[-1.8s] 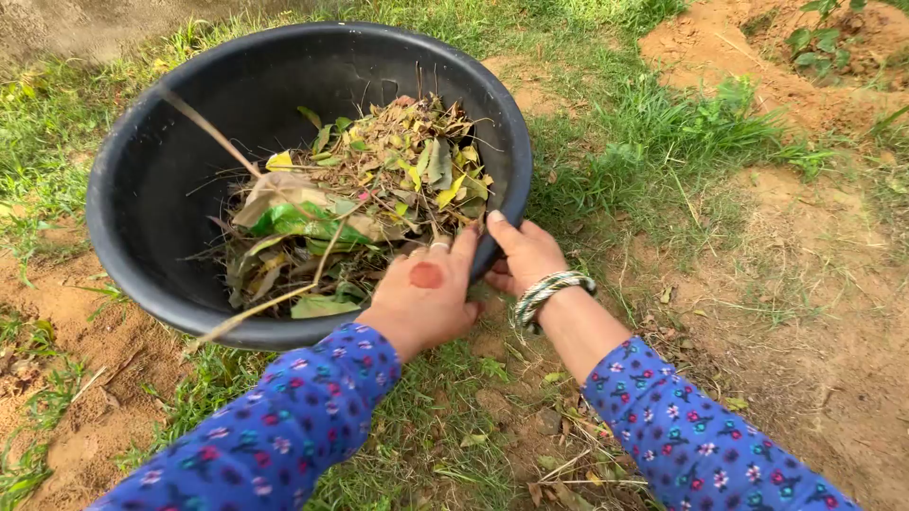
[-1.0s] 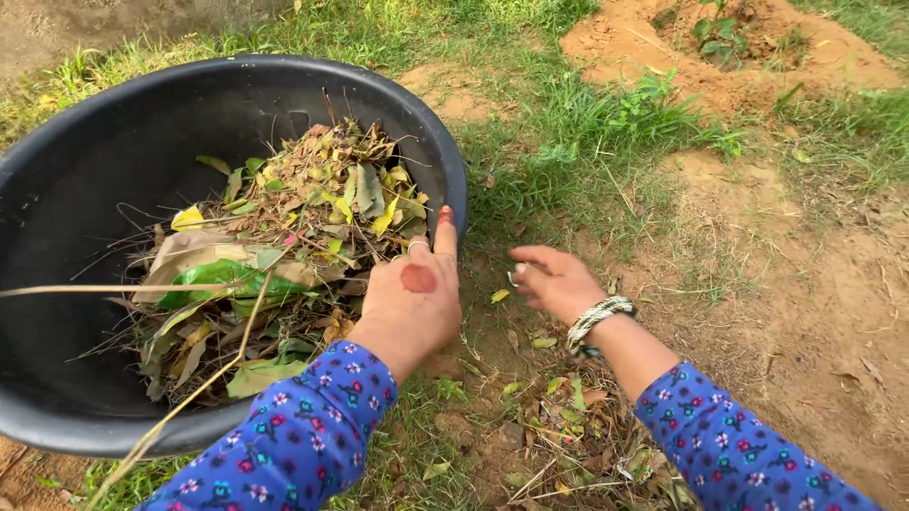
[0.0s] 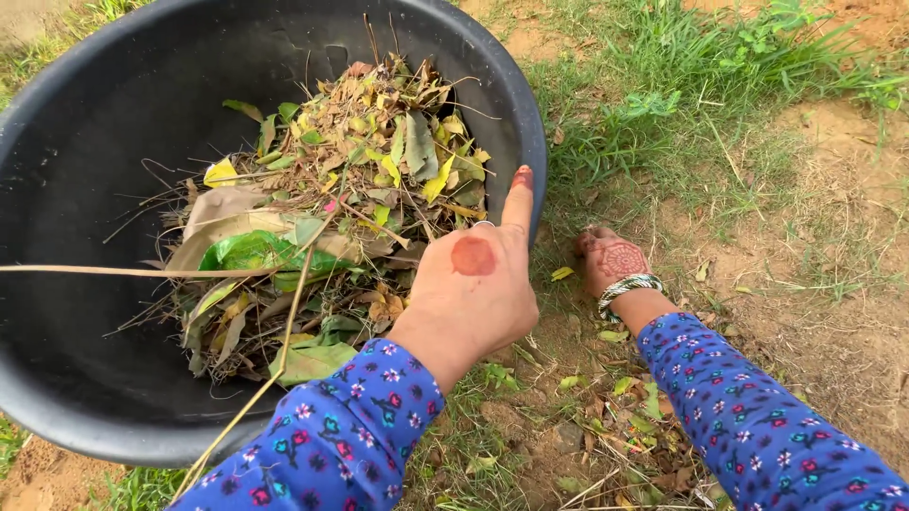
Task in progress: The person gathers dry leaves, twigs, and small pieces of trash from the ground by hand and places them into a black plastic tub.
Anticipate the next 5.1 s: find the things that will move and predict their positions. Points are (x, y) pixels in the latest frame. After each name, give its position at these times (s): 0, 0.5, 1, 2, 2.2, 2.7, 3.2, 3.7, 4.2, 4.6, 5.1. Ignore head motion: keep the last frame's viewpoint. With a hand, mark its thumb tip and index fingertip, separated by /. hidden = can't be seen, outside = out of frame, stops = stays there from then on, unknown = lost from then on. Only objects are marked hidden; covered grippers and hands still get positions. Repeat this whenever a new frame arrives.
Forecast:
black plastic tub: (244, 220) (252, 216) (227, 224) (202, 224) (207, 224) (205, 222) (236, 215) (201, 228) (261, 192) stops
small pale scrap: hidden (610, 222) (399, 228) hidden hidden hidden hidden hidden hidden hidden hidden
left hand: (505, 285)/(505, 168) (520, 290)/(518, 167) (518, 301)/(507, 253) (499, 304)/(499, 183) (498, 302)/(500, 182) (510, 307)/(498, 179) (518, 296)/(508, 245) (500, 296)/(501, 178) (591, 333)/(621, 266) (735, 418)/(731, 386) outside/(887, 474)
right hand: (586, 249)/(580, 249) (620, 217)/(611, 208) (442, 136)/(445, 117) (573, 454)/(553, 436) (574, 455)/(540, 416) (535, 357)/(571, 324) (500, 174)/(526, 117) (582, 232)/(585, 210) (655, 354)/(669, 308) (773, 389)/(755, 365) outside

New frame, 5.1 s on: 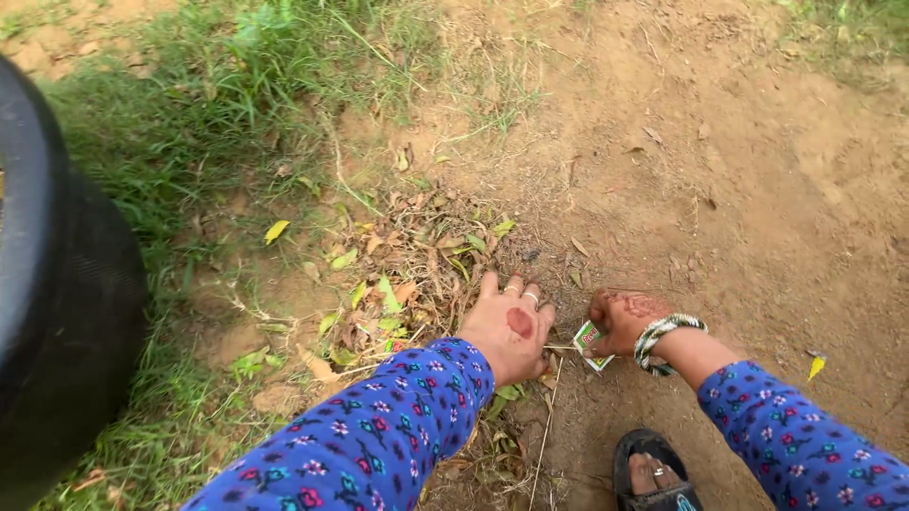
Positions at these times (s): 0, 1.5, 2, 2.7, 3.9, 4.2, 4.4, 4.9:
flat green and white sachet: (592, 345) outside outside stops
green printed sachet: hidden hidden hidden hidden (347, 292) (344, 230) (334, 223) (263, 129)
handful of dry leaves: hidden hidden (392, 308) (392, 308) (364, 319) (352, 270) (342, 263) (271, 178)
left hand: (543, 369)/(540, 312) outside outside (318, 365)/(312, 318) (287, 345)/(287, 322) (311, 289)/(294, 265) (317, 290)/(291, 247) (236, 200)/(209, 151)
right hand: (591, 356)/(598, 325) outside (120, 260)/(116, 224) (408, 281)/(414, 253) (371, 283)/(356, 272) (356, 256)/(340, 234) (341, 249)/(311, 214) (278, 159)/(232, 105)

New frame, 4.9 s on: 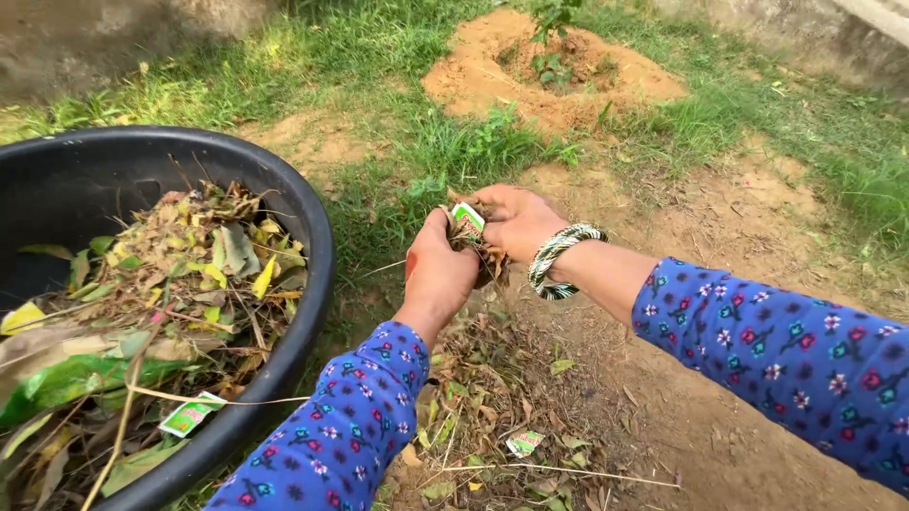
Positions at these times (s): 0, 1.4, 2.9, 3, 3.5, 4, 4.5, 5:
green printed sachet: (467, 219) (276, 312) stops
handful of dry leaves: (477, 244) (212, 335) hidden hidden hidden hidden hidden hidden
bunch of dry leaves and twigs: hidden (501, 383) (501, 383) (501, 383) (521, 412) (533, 404) (514, 362) (522, 387)
left hand: (468, 249)/(459, 221) (392, 313)/(397, 263) (434, 389)/(403, 369) (439, 403)/(405, 383) (513, 434)/(477, 400) (563, 457)/(492, 405) (509, 390)/(493, 364) (511, 427)/(494, 394)
right hand: (486, 234)/(467, 202) (417, 283)/(412, 276) (414, 327)/(399, 297) (418, 347)/(405, 311) (522, 412)/(497, 394) (564, 428)/(519, 372) (532, 371)/(512, 344) (542, 392)/(523, 363)

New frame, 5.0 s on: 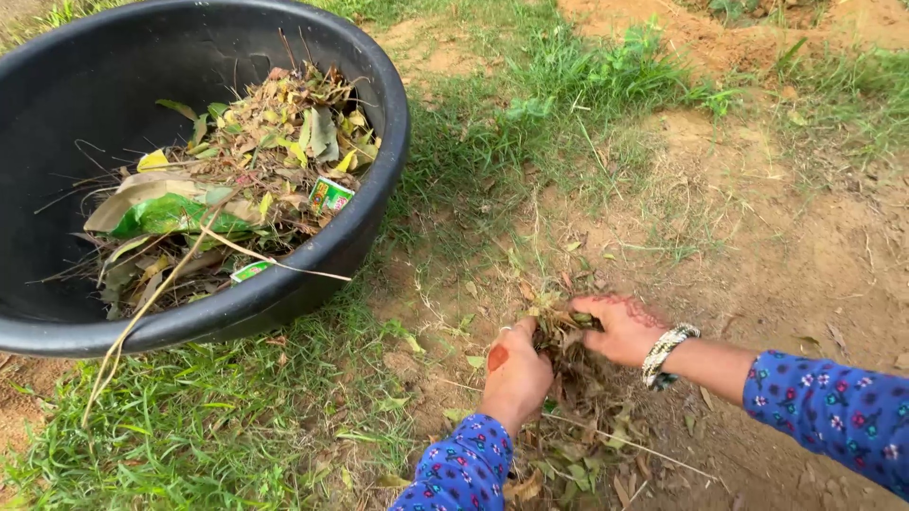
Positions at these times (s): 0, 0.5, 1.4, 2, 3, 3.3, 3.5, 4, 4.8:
bunch of dry leaves and twigs: (562, 329) (553, 338) (516, 289) (491, 223) (262, 158) (256, 183) (263, 193) stops
long thin pale straw: (625, 441) (625, 441) (603, 378) (593, 349) (345, 233) (344, 213) (362, 216) (437, 231) (437, 231)
left hand: (538, 359)/(530, 325) (541, 371)/(532, 339) (512, 296)/(488, 270) (493, 232)/(483, 212) (213, 117)/(228, 128) (181, 113)/(212, 129) (190, 105)/(170, 124) (427, 201)/(417, 169) (529, 339)/(530, 308)
right hand: (582, 339)/(570, 307) (570, 348)/(553, 314) (553, 375)/(551, 321) (564, 291)/(558, 275) (268, 125)/(279, 125) (239, 73)/(277, 81) (226, 77)/(261, 85) (394, 114)/(387, 146) (571, 327)/(555, 302)

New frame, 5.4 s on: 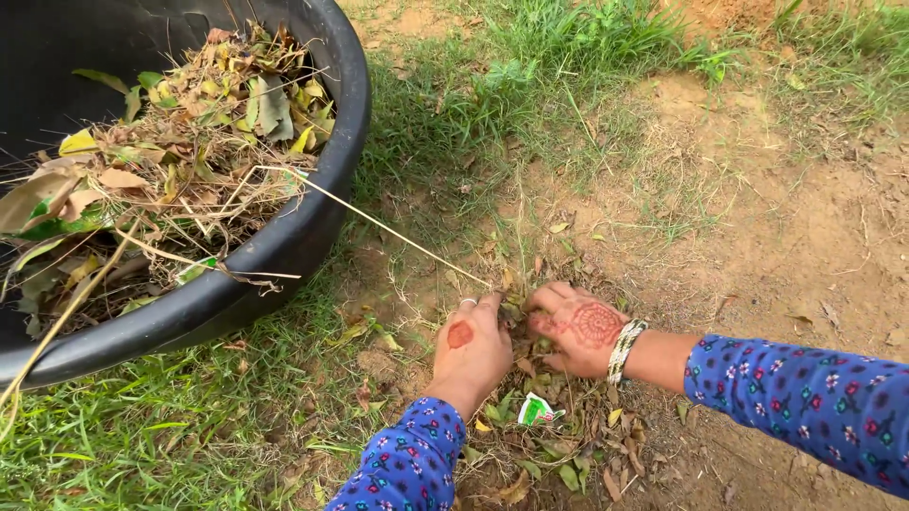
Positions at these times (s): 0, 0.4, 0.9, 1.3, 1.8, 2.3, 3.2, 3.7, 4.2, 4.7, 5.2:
long thin pale straw: (384, 227) (384, 227) (384, 227) (384, 227) (384, 227) (384, 227) (80, 47) (216, 98) stops
clump of yellow and brown leaves: (523, 334) (530, 342) (516, 334) (511, 323) (513, 312) (512, 311) (511, 310) (435, 139) (227, 117) (200, 141) (200, 141)
left hand: (499, 329)/(493, 297) (494, 335)/(490, 302) (489, 338)/(484, 306) (496, 342)/(486, 301) (483, 333)/(472, 293) (493, 337)/(483, 277) (326, 202)/(307, 135) (326, 243)/(340, 138) (367, 228)/(369, 143) (367, 183)/(368, 133) (368, 184)/(373, 138)
right hand: (554, 369)/(539, 335) (548, 328)/(539, 311) (530, 343)/(519, 318) (539, 325)/(520, 296) (531, 310)/(524, 300) (482, 350)/(463, 323) (518, 331)/(497, 316) (425, 131)/(411, 105) (208, 30)/(225, 5) (456, 191)/(455, 178) (508, 290)/(507, 242)

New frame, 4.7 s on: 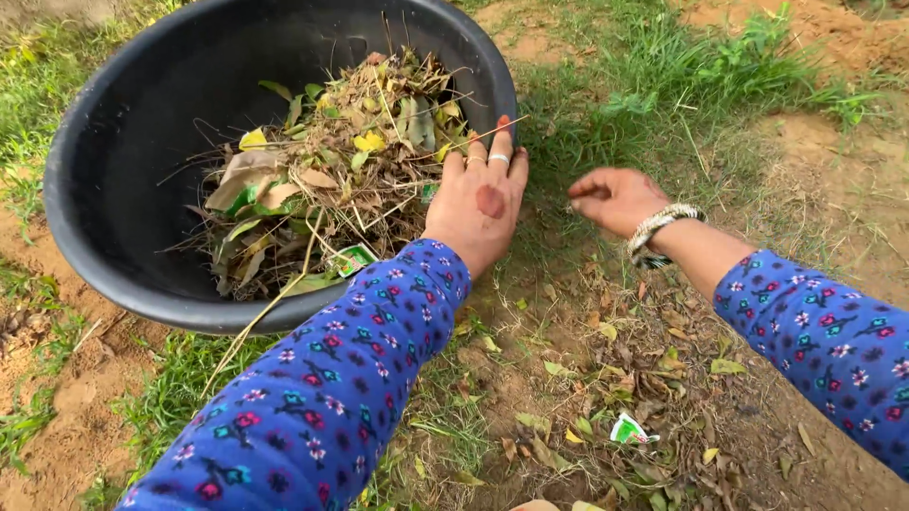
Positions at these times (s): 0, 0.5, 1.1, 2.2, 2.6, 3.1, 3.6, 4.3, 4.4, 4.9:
torn green and white wrapper: (628, 430) (628, 430) (628, 430) (627, 374) (614, 308) (605, 335) (591, 372) (615, 365) (618, 364) (633, 359)
small handful of dry leaves: (632, 362) (632, 362) (640, 397) (635, 384) (642, 340) (603, 389) (585, 374) (586, 375) (597, 366) (649, 361)
left hand: (509, 193)/(515, 148) (511, 194)/(519, 154) (507, 201)/(508, 168) (506, 201)/(503, 175) (505, 203)/(504, 176) stops
right hand: (576, 207)/(574, 195) (608, 308)/(607, 261) (621, 421)/(608, 373) (641, 369)/(613, 362) (618, 295)/(610, 304) (607, 392)/(577, 372) (575, 398)/(559, 348) (583, 373)/(575, 356) (610, 372)/(600, 372) (653, 346)/(654, 344)

